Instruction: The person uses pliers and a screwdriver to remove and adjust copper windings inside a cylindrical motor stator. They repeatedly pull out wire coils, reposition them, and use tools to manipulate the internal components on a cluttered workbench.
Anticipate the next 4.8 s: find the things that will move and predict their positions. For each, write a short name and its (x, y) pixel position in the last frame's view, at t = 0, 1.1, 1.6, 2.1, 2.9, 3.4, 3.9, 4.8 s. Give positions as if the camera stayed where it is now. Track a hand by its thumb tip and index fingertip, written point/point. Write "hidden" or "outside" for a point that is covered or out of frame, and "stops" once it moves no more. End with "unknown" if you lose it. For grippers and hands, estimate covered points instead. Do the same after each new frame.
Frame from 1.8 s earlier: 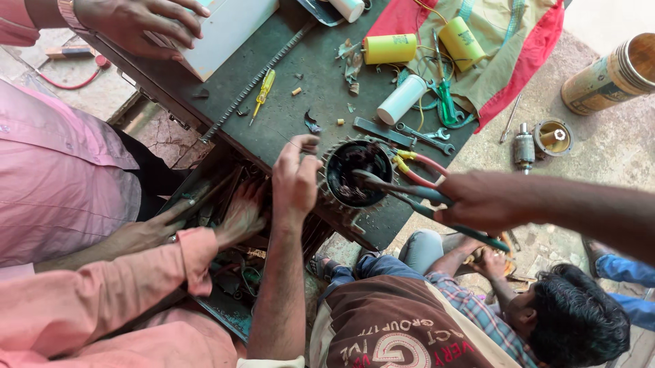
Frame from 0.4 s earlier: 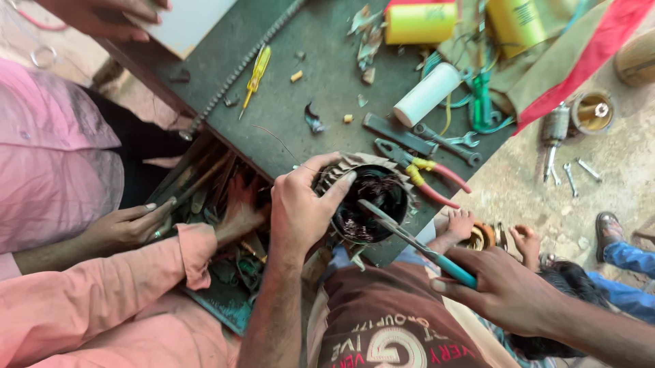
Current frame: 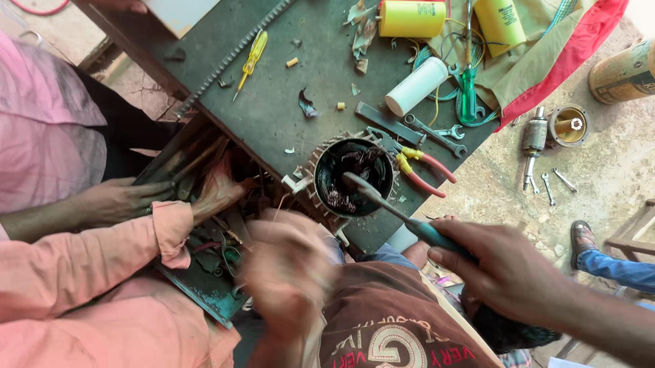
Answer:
finned motor stator housing: (353, 178) (353, 178) (353, 178) (348, 179) (347, 178) (345, 179) (344, 175) (337, 173)
blue-handled pliers: (409, 221) (404, 233) (408, 233) (404, 229) (394, 244) (394, 232) (469, 208) (369, 100)
left hand: (315, 281)/(315, 239) (465, 302)/(484, 269) (435, 315)/(436, 275) (329, 151)/(309, 128) (325, 147)/(319, 139) stops
right hand: (434, 259)/(429, 242) (437, 317)/(431, 273) (428, 281)/(427, 269) (430, 268)/(452, 285) (417, 276)/(415, 244) (449, 271)/(435, 231) (495, 256)/(464, 221) (354, 184)/(353, 111)

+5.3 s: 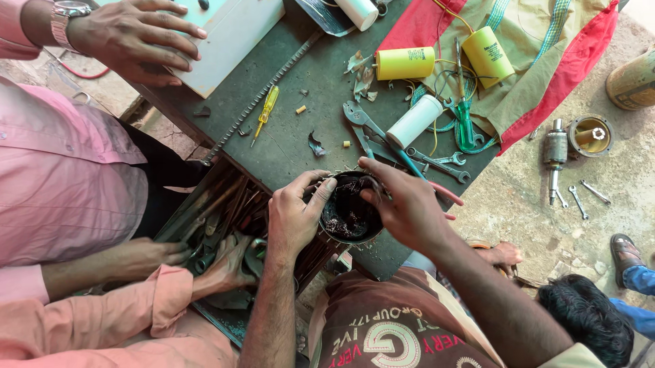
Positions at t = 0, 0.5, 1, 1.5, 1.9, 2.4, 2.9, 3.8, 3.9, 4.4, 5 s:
finned motor stator housing: (349, 206) (356, 206) (357, 207) (358, 201) (358, 197) (357, 196) (359, 198) (353, 192) (350, 194) (356, 192) (365, 194)
left hand: (332, 182)/(327, 173) (332, 181)/(323, 163) (374, 230)/(313, 174) (348, 211)/(324, 168) (347, 212)/(327, 170) (348, 211)/(328, 168) (349, 210)/(331, 169) (362, 208)/(330, 173) (366, 207)/(331, 174) (358, 205)/(334, 175) (355, 206)/(334, 174)
right hand: (363, 197)/(362, 159) (371, 201)/(362, 162) (399, 204)/(402, 159) (399, 210)/(402, 190) (389, 219)/(375, 208) (389, 210)/(385, 206) (430, 190)/(426, 185) (364, 210)/(367, 197) (370, 206)/(368, 192) (379, 213)/(373, 205) (423, 193)/(421, 174)

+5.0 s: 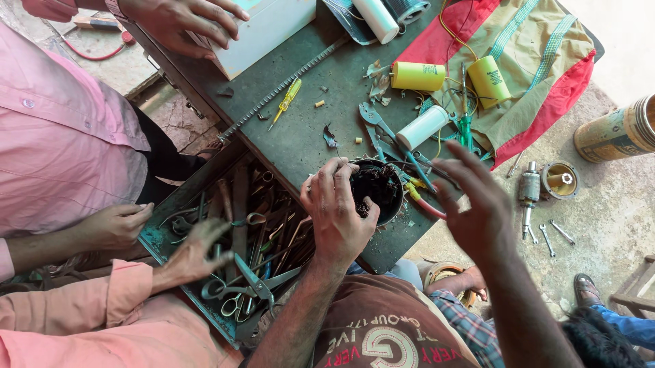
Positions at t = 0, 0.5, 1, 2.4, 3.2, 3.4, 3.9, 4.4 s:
left hand: (365, 198)/(352, 164) (374, 205)/(356, 165) (375, 202)/(358, 165) (381, 226)/(337, 166) (376, 235)/(337, 176) stops
right hand: (431, 187)/(432, 169) (376, 200)/(371, 188) (393, 205)/(391, 202) (414, 227)/(403, 203) (394, 237)/(371, 214) (395, 242)/(378, 215) (393, 246)/(380, 212) (390, 246)/(383, 222)

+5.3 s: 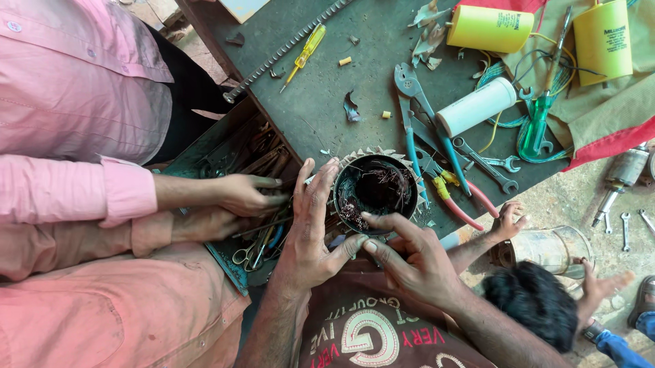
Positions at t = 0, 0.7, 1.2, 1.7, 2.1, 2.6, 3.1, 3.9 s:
finned motor stator housing: (375, 192) (380, 191) (388, 183) (387, 177) (387, 177) (387, 177) (398, 178) (411, 200)
left hand: (366, 239)/(330, 168) (366, 241)/(336, 167) (365, 166)/(366, 151) (371, 158)/(359, 159) (292, 107)/(285, 62) (308, 154)/(314, 131) (350, 190)/(333, 167) (393, 193)/(371, 189)
right hand: (370, 247)/(362, 217) (435, 227)/(445, 196) (438, 233)/(442, 209) (441, 236)/(444, 215) (443, 239)/(446, 220) (436, 234)/(444, 208) (421, 246)/(442, 210) (462, 182)/(444, 171)

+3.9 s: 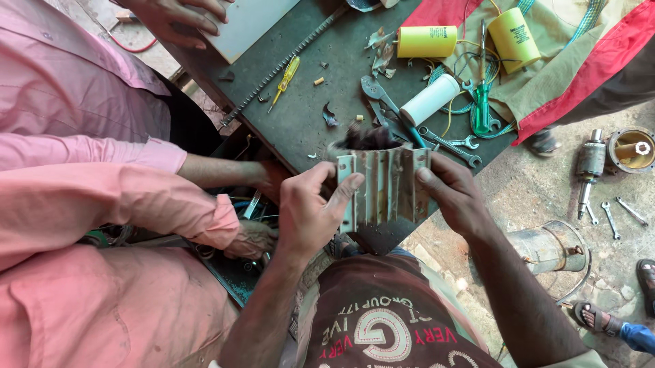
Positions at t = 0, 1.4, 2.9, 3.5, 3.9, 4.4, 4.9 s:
finned motor stator housing: (382, 188) (407, 181) (410, 174) stops
left hand: (359, 177)/(343, 181) (439, 181)/(420, 168) (421, 143)/(407, 144) stops
right hand: (422, 168)/(407, 164) (398, 236)/(393, 228) (396, 225)/(409, 231) (375, 218)/(378, 212) (386, 206)/(390, 204) (382, 234)/(374, 210) (374, 220)/(374, 212)

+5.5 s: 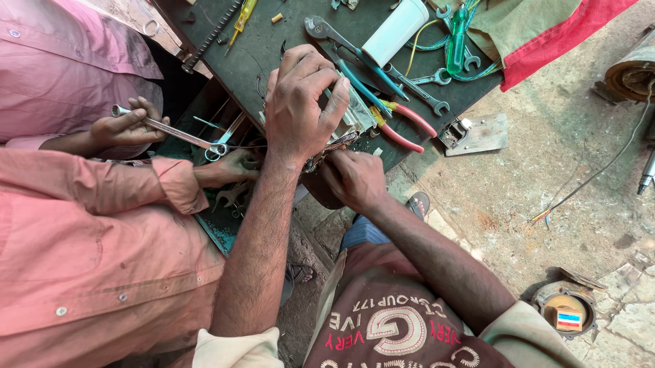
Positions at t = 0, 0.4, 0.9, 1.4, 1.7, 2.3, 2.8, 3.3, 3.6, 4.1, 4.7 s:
right hand: (324, 167)/(330, 163) (332, 170)/(348, 169) (327, 158)/(322, 162) (371, 166)/(375, 159) (363, 142)/(346, 152) (348, 151)/(341, 157) (355, 138)/(346, 152) (348, 142)/(345, 151) (348, 144)/(344, 156) (391, 134)/(400, 120) (347, 157)/(364, 149)

